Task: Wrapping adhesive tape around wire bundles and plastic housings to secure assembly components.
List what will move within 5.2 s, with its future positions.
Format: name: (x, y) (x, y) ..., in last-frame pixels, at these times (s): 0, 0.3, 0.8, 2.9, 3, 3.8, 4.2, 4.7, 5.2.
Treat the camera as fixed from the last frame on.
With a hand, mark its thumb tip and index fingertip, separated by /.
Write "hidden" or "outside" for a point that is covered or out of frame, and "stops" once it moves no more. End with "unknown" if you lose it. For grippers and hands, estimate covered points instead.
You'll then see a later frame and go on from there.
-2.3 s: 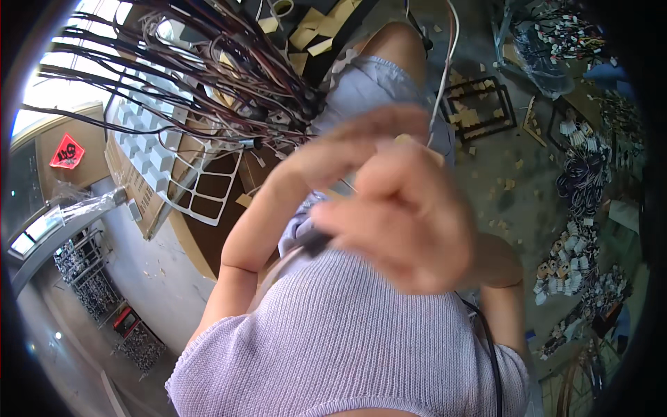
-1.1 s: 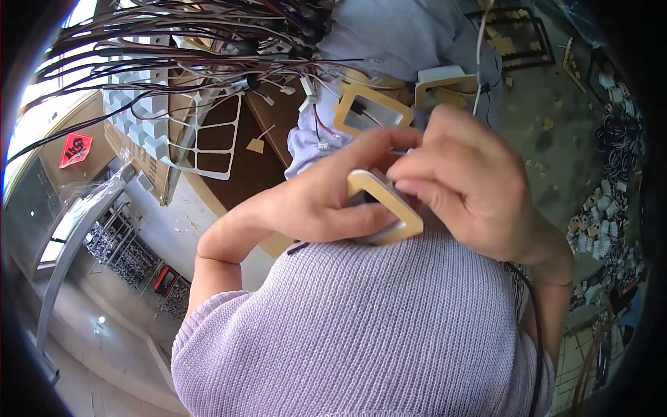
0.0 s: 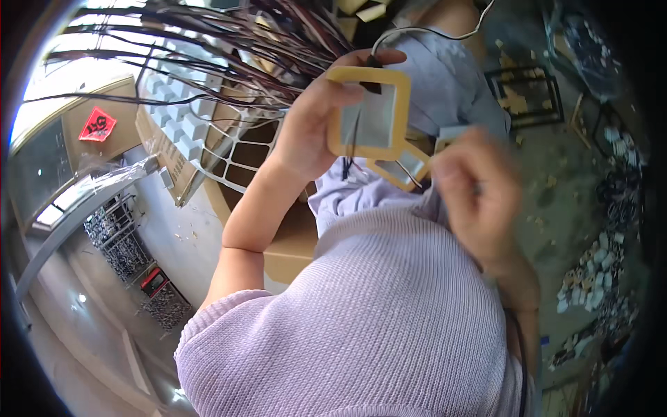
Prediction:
bundle of wire harnesses with white housings: (245, 54) (245, 54) (245, 54) outside outside (118, 208) outside hidden outside
white wired housing with tan rim: (368, 113) (382, 109) (394, 120) hidden hidden hidden hidden hidden hidden
left hand: (356, 93)/(396, 63) (377, 91)/(395, 54) (391, 95)/(412, 89) unknown
right hand: (426, 168)/(442, 160) (370, 168)/(357, 184) (372, 190)/(368, 180) unknown

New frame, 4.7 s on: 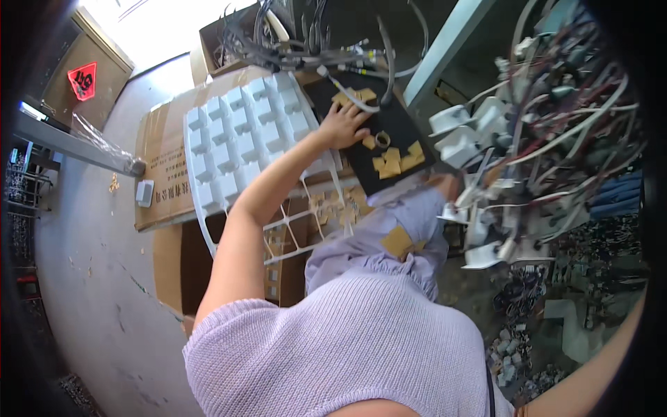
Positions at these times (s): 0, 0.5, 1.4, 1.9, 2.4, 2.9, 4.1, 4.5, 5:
bundle of wire harnesses with white housings: (542, 141) (399, 61) (444, 127) stops
roll of gray tape: (382, 140) hidden hidden (356, 213) (370, 244) (383, 250) (437, 193) (458, 198) (468, 125)
white wired housing with tan rim: hidden hidden hidden hidden hidden hidden (366, 229) (385, 233) (377, 226)
left hand: (368, 133)/(372, 110) (330, 116)/(344, 119) (288, 189)/(297, 156) (326, 211)/(335, 206) (356, 244)/(347, 229) (366, 256)/(358, 253) (338, 204)/(365, 198) (406, 260)/(381, 195) (396, 238)/(384, 192)

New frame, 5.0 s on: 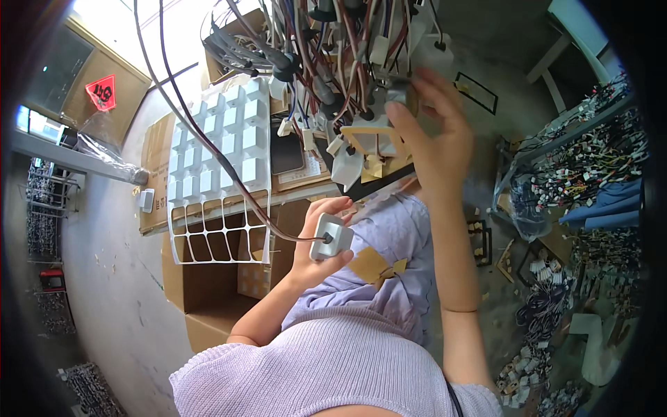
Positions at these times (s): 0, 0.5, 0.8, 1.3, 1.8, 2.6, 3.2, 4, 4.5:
roll of gray tape: (401, 97) (465, 113) (404, 215) (387, 243) (380, 248) (385, 242) (330, 323) (389, 250) (379, 242)
white wired housing with tan rim: (331, 239) (330, 218) (341, 226) (356, 245) (355, 231) (360, 235) (362, 211) (364, 242) (361, 227)
left hand: (354, 254)/(343, 198) (353, 234)/(345, 192) (362, 242)/(356, 203) (372, 266)/(369, 219) (374, 251)/(362, 212) (374, 251)/(369, 212) (373, 230)/(361, 199) (376, 259)/(374, 209) (379, 242)/(358, 206)
right hand: (396, 109)/(417, 84) (430, 126)/(457, 94) (392, 235)/(405, 196) (379, 268)/(376, 221) (388, 275)/(363, 226) (382, 258)/(384, 212) (359, 341)/(344, 234) (395, 264)/(378, 231) (380, 253)/(386, 197)

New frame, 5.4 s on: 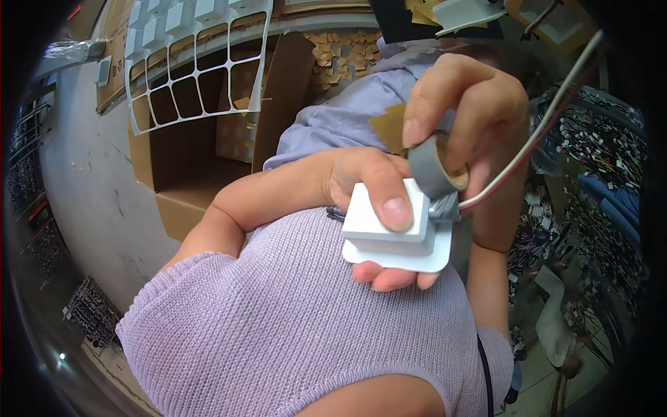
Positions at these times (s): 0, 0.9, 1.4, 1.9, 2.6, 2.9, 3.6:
roll of gray tape: (438, 166) (453, 113) (429, 104) (428, 108) (444, 101) (408, 70) (403, 70)
white wired housing with tan rim: (394, 224) (406, 123) (410, 79) (388, 176) (401, 83) (393, 130) (387, 86)
left hand: (387, 222)/(438, 274) (414, 159)/(417, 138) (415, 92)/(409, 50) (390, 147)/(458, 182) (417, 108)/(413, 87) (417, 127)/(437, 140) (413, 109)/(406, 82)
right hand: (461, 223)/(454, 157) (453, 131)/(433, 112) (419, 127)/(425, 88) (458, 187)/(405, 120) (432, 108)/(426, 88) (483, 129)/(443, 50) (450, 119)/(436, 72)

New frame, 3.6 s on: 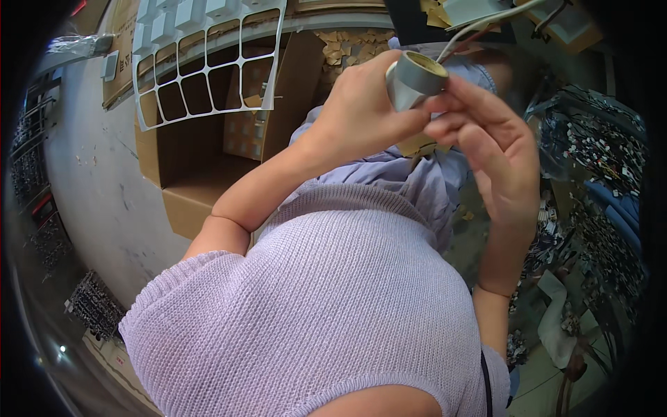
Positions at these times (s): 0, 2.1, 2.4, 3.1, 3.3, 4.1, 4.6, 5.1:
roll of gray tape: (421, 74) hidden hidden (492, 138) (530, 131) (513, 151) (498, 148) (484, 119)
white wired housing with tan rim: (402, 89) (368, 152) (316, 100) hidden hidden hidden hidden hidden
white wired housing with tan rim: hidden hidden hidden (437, 91) (358, 64) (459, 120) (468, 99) (460, 197)
left hand: (428, 113)/(421, 85) (375, 196)/(380, 192) (263, 85)/(300, 90) (460, 100)/(469, 65) (342, 65)/(381, 49) (464, 146)/(492, 101) (467, 129)/(491, 78) (449, 215)/(477, 248)
right hand: (467, 125)/(453, 77) (412, 199)/(416, 191) (588, 187)/(564, 184) (526, 110)/(470, 114) (550, 108)/(532, 123) (481, 174)/(518, 124) (476, 183)/(507, 109) (515, 185)/(492, 81)

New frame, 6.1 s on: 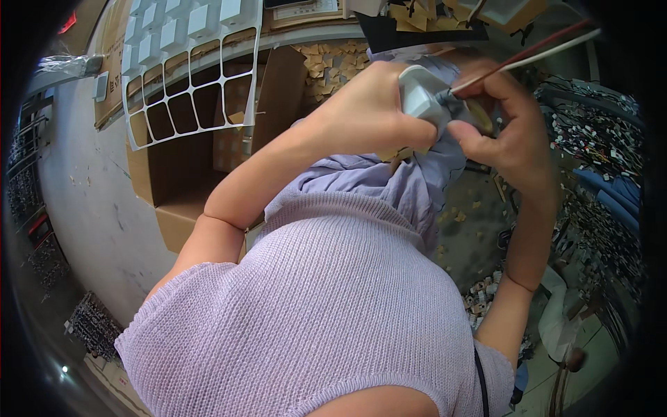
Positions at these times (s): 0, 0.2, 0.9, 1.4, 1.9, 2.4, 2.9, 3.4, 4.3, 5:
roll of gray tape: (471, 117) (414, 94) (456, 115) (415, 107) (457, 117) (444, 84) (415, 78) (427, 94) hidden hidden
white wired housing with tan rim: (424, 98) (403, 62) (406, 184) (403, 73) (400, 158) (416, 121) (387, 95) (385, 98) (357, 191) hidden
left hand: (425, 135)/(431, 104) (417, 97)/(413, 53) (392, 177)/(436, 233) (417, 113)/(409, 77) (401, 186)/(437, 190) (436, 140)/(444, 95) (425, 112)/(430, 88) (423, 107)/(423, 86) (345, 227)/(359, 223) (477, 199)/(455, 15)
right hand: (453, 133)/(452, 100) (483, 127)/(447, 84) (464, 169)/(444, 135) (456, 131)/(435, 90) (451, 158)/(425, 102) (435, 100)/(459, 62) (441, 144)/(453, 104) (437, 138)/(441, 107) (440, 259)/(439, 238) (441, 145)/(469, 99)

